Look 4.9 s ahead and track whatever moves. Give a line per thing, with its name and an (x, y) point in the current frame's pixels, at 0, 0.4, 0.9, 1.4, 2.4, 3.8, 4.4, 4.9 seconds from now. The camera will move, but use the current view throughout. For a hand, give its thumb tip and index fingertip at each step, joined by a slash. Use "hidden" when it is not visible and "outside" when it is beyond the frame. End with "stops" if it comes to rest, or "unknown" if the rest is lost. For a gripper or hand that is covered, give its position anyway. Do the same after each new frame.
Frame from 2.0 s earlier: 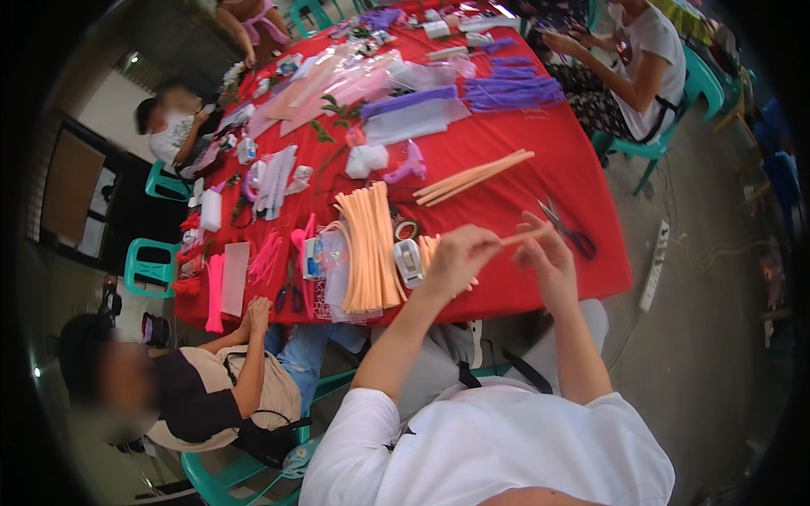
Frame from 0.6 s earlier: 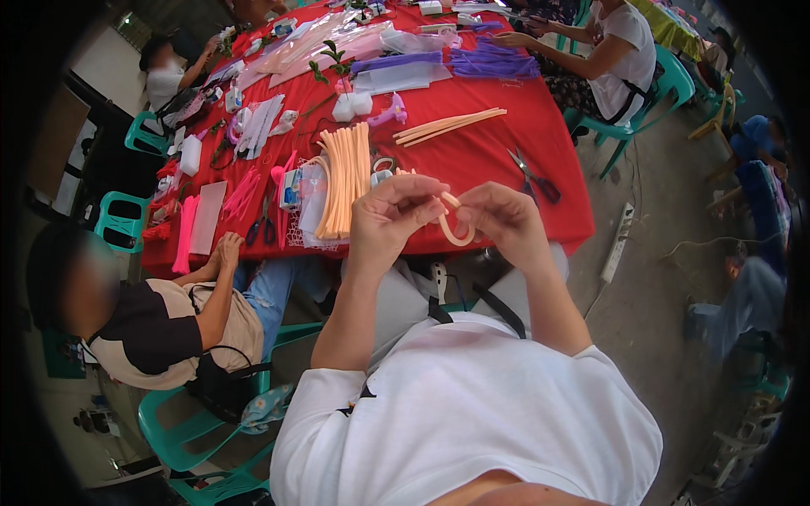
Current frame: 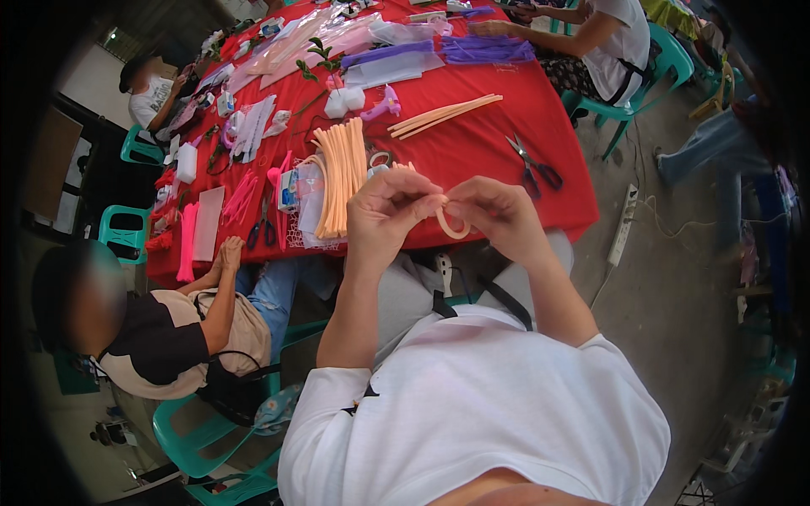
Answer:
peach pipe cleaner: (451, 226) (437, 198) (439, 201) (438, 188) hidden hidden hidden hidden
folded peach pipe cleaner petal: hidden hidden hidden hidden hidden (397, 192) (420, 169) (458, 159)
folded peach pipe cleaner: hidden hidden hidden hidden hidden (434, 176) (453, 172) (467, 169)
left hand: (434, 199)/(424, 184) (421, 187)/(403, 177) (421, 188)/(404, 176) (421, 177)/(406, 168) (412, 135)/(410, 130) (392, 188)/(393, 186) (414, 173)/(411, 168) (451, 178)/(453, 171)
right hand: (452, 211)/(452, 202) (441, 223)/(456, 208) (446, 219)/(467, 217) (446, 209)/(460, 202) (496, 200)/(495, 193) (452, 179)/(456, 177) (469, 161)/(462, 156) (465, 169)/(466, 160)

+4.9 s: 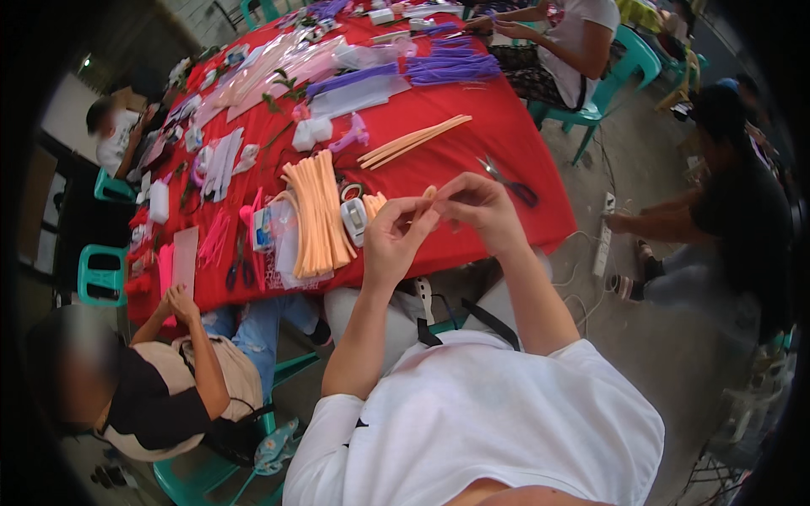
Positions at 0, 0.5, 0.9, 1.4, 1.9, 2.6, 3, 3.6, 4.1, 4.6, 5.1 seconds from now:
folded peach pipe cleaner petal: (429, 195) (424, 222) (423, 219) (408, 205) (405, 227) (405, 232) (419, 237) (422, 245) (417, 236) stops
folded peach pipe cleaner: (439, 204) (431, 227) (430, 220) (414, 202) hidden hidden (425, 239) (427, 247) (424, 239) (425, 229) (422, 231)
left hand: (423, 214)/(424, 207) (424, 230)/(424, 223) (418, 228)/(415, 223) (408, 223)/(400, 222) (395, 227)/(392, 215) (388, 233)/(387, 226) (396, 232)/(390, 224) (403, 234)/(399, 226) (396, 234)/(394, 226) (394, 230)/(389, 223) (401, 233)/(402, 223)
right hand: (437, 204)/(437, 196) (436, 219)/(430, 215) (445, 214)/(439, 207) (420, 212)/(412, 212) (409, 236)/(412, 231) (415, 241)/(416, 233) (436, 231)/(430, 223) (431, 236)/(430, 236) (432, 240)/(431, 241) (442, 227)/(439, 224) (429, 228)/(428, 223)

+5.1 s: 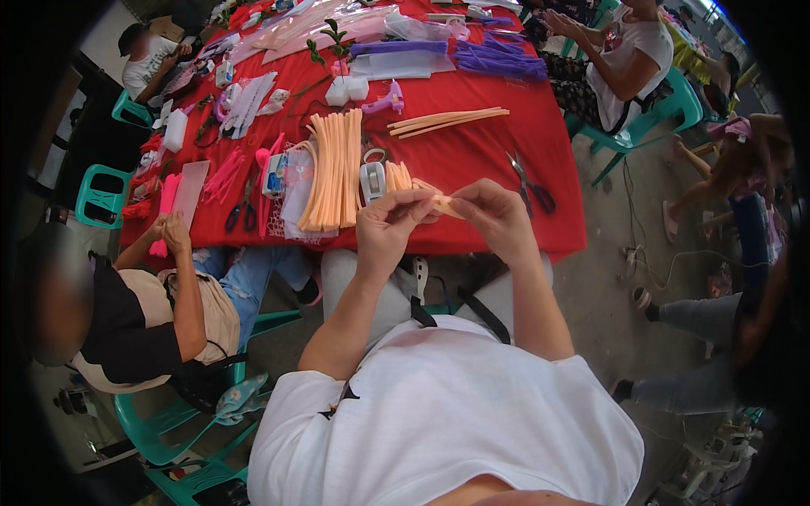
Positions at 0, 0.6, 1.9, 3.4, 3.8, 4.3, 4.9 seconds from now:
right hand: (455, 206)/(454, 200) (453, 216)/(452, 218) (447, 207)/(451, 198) (443, 210)/(449, 203) (445, 212)/(451, 205) (444, 214)/(452, 211) (459, 207)/(458, 213)

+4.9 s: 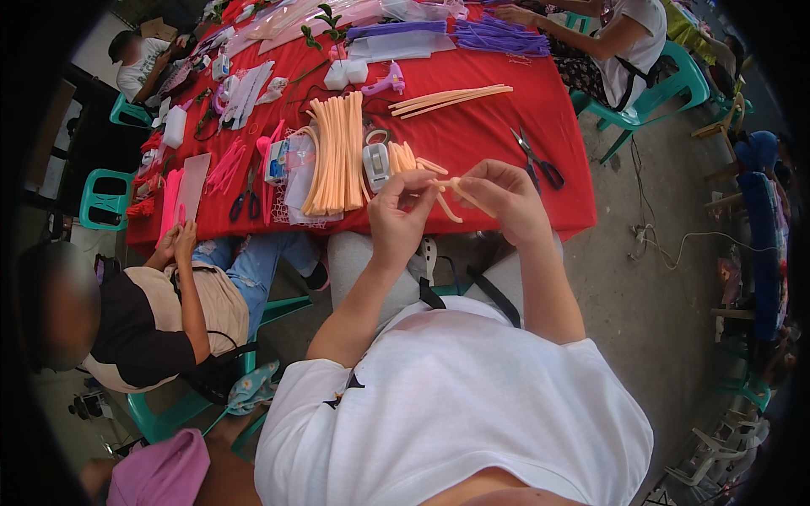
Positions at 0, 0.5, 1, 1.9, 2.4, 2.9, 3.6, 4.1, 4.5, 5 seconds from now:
folded peach pipe cleaner petal: (447, 194) (449, 197) (445, 189) (446, 189) (441, 191) (432, 181) (372, 182) (402, 166) (421, 163) (423, 172)
folded peach pipe cleaner: (433, 166) (433, 166) (433, 166) (433, 166) (433, 166) (431, 165) (429, 165) (451, 135) (442, 176) (444, 174)
left hand: (432, 186)/(431, 174) (430, 190)/(432, 180) (430, 193)/(433, 181) (430, 193)/(435, 183) (434, 194)/(419, 171) (412, 179)/(390, 163) (354, 184)/(337, 178) (383, 170)/(368, 165) (411, 172)/(389, 168) (406, 174)/(384, 174)
right hand: (464, 184)/(463, 190) (454, 193)/(454, 187) (451, 188)/(454, 188) (450, 194)/(455, 190) (452, 196)/(455, 191) (462, 198)/(457, 151) (440, 171)/(441, 167) (444, 143)/(445, 145) (432, 181)/(434, 173) (440, 182)/(441, 173)

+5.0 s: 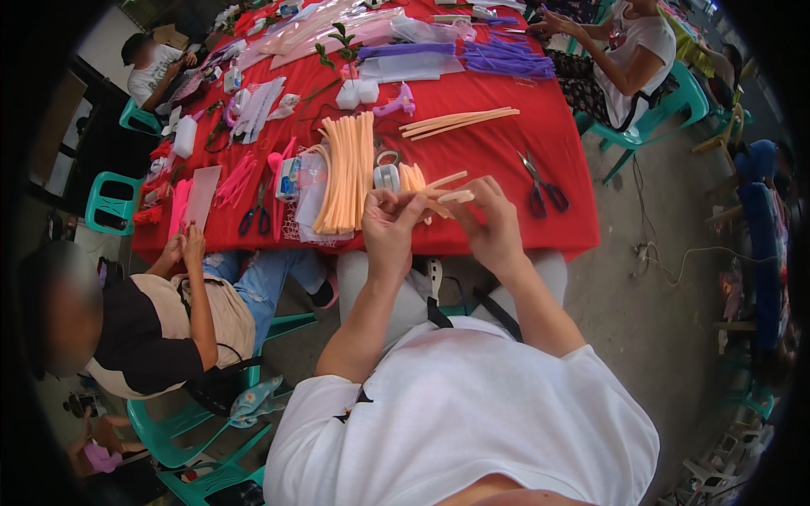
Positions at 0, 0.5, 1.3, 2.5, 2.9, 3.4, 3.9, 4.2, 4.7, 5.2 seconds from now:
folded peach pipe cleaner petal: (435, 195) (446, 200) (444, 203) (452, 196) (452, 196) (452, 199) (452, 196) stops
folded peach pipe cleaner: (456, 197) (471, 188) (471, 191) (471, 196) (470, 198) (465, 204) (466, 202) (457, 193) stops
left hand: (419, 196)/(397, 196) (422, 203)/(403, 205) (428, 202)/(409, 208) (430, 207)/(409, 215) (429, 208)/(412, 213) (427, 206)/(408, 207) (429, 205)/(421, 196) (421, 199)/(413, 193) (425, 199)/(419, 192) (427, 202)/(405, 188)
right hand: (452, 205)/(453, 196) (459, 196)/(460, 197) (461, 201)/(465, 199) (459, 199)/(458, 197) (457, 201)/(457, 197) (448, 208)/(448, 202) (451, 209)/(453, 197) (453, 216)/(462, 195) (446, 217)/(447, 201) (449, 224)/(446, 204)

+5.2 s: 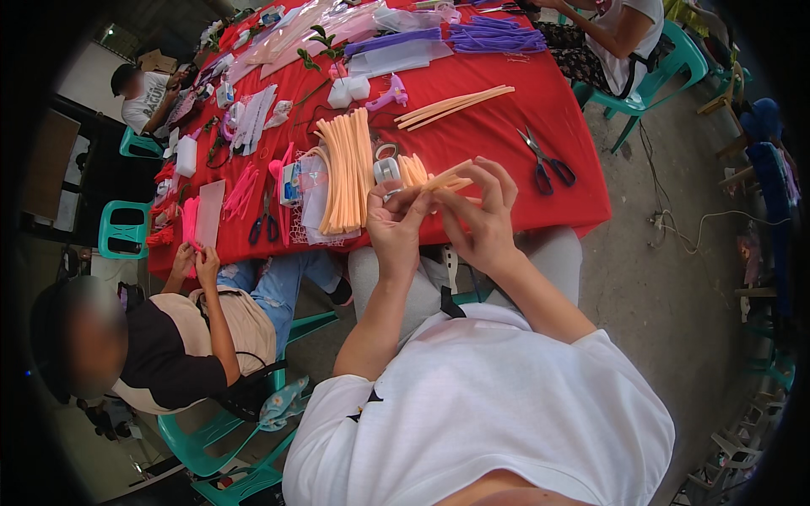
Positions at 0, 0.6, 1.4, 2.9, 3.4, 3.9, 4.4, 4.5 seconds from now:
folded peach pipe cleaner petal: (442, 181) (446, 199) (438, 183) (468, 219) (465, 218) (463, 221) (468, 228) (469, 230)
folded peach pipe cleaner: (453, 183) (453, 202) (453, 185) (476, 224) (474, 228) (469, 227) (477, 236) (478, 237)
left hand: (423, 193)/(400, 182) (426, 198)/(402, 197) (419, 193)/(396, 203) (453, 207)/(432, 203) (442, 203)/(445, 190) (447, 206)/(447, 194) (454, 212)/(450, 199) (454, 213)/(451, 201)
right hand: (448, 213)/(441, 193) (454, 194)/(449, 174) (452, 188)/(449, 186) (467, 208)/(469, 201) (467, 201)/(473, 204) (464, 206)/(471, 202) stops

